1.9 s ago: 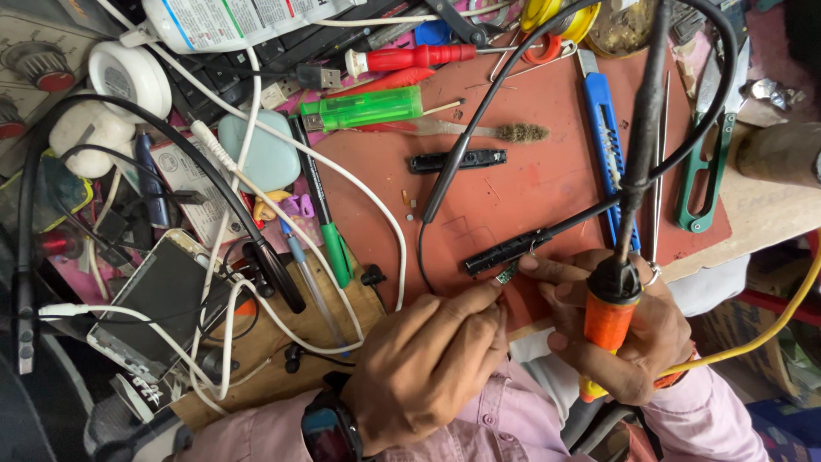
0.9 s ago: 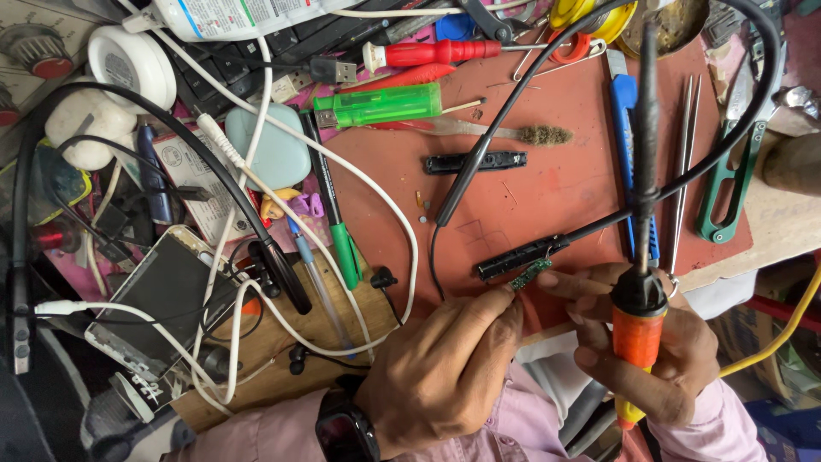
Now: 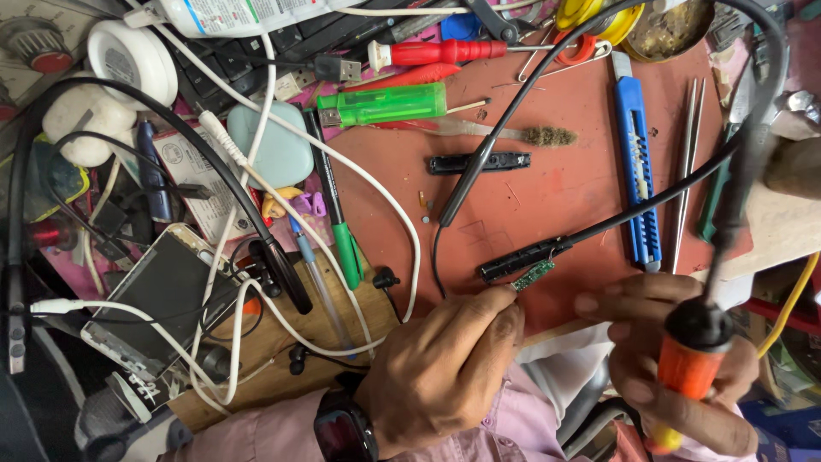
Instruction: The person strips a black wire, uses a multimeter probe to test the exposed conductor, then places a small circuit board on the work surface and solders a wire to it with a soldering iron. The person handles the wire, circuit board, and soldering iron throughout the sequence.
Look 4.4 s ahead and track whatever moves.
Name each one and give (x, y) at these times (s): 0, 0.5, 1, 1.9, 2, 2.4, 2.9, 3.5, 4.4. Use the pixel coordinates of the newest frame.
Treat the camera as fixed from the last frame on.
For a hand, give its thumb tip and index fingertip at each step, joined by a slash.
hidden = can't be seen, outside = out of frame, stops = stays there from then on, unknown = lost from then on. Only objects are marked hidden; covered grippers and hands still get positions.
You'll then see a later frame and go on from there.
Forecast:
orange-handled soldering iron: (708, 298) (731, 274) (730, 296) (681, 302) (675, 304) (673, 303) (683, 305) (684, 300) (705, 297)
left hand: (507, 322)/(503, 304) (513, 325)/(507, 302) (512, 328)/(508, 303) (509, 328)/(505, 303) (513, 325)/(504, 302) (512, 328)/(505, 302) (511, 329)/(505, 301) (508, 328)/(506, 302) (526, 324)/(507, 319)
right hand: (647, 378)/(641, 334) (654, 356)/(634, 317) (651, 350)/(632, 311) (649, 344)/(634, 306) (650, 342)/(635, 304) (651, 338)/(636, 300) (649, 335)/(637, 296) (651, 332)/(638, 293) (645, 325)/(634, 287)

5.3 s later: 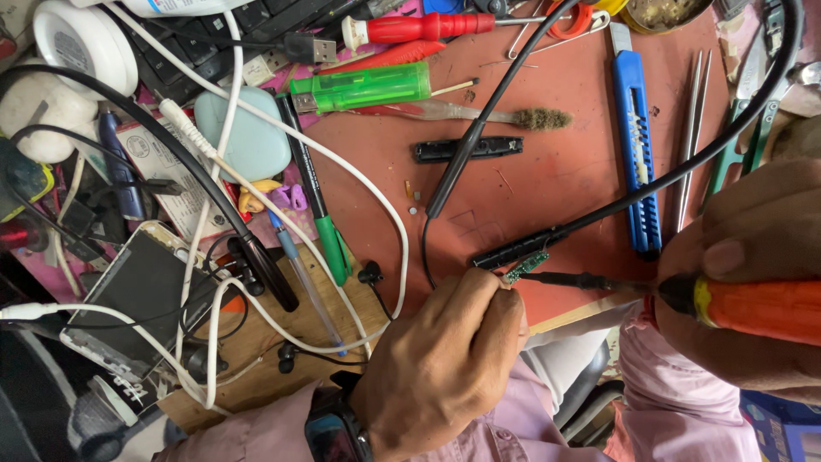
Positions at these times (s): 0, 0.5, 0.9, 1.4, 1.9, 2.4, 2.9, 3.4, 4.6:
orange-handled soldering iron: (680, 294) (670, 296) (684, 295) (669, 295) (675, 297) (669, 297) (687, 296) (685, 295) (742, 300)

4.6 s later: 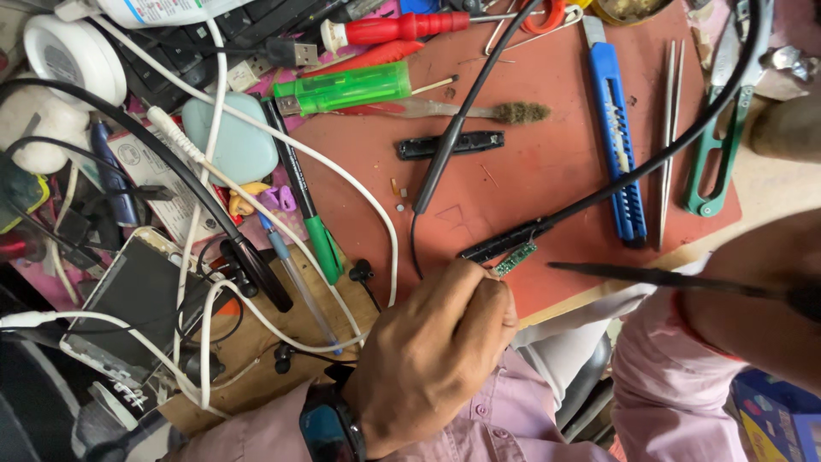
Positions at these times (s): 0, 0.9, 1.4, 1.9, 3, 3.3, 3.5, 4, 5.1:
small green circuit board: (514, 259) (509, 232) (510, 235) (511, 239) (532, 252) (532, 252) (532, 252) (552, 236) (480, 267)
black neckband earphones: (723, 100) (723, 100) (723, 100) (723, 100) (723, 100) (729, 73) (690, 80) (693, 11) (15, 54)
thin black wire: hidden (490, 301) (490, 302) (490, 304) (498, 369) (498, 369) (498, 369) (508, 357) (465, 397)
left hand: (504, 306)/(490, 301) (487, 258)/(476, 266) (489, 260)/(476, 272) (489, 262)/(476, 278) (443, 199)/(424, 147) (454, 154)/(446, 95) (427, 172)/(411, 95) (424, 234)/(408, 174) (432, 250)/(423, 221)
right hand: (629, 308)/(624, 261) (807, 393)/outside (734, 344)/(761, 293) (683, 402)/(704, 330) (582, 295)/(584, 242) (604, 285)/(613, 228) (595, 252)/(594, 192) (566, 182)/(565, 155) (509, 304)/(510, 232)

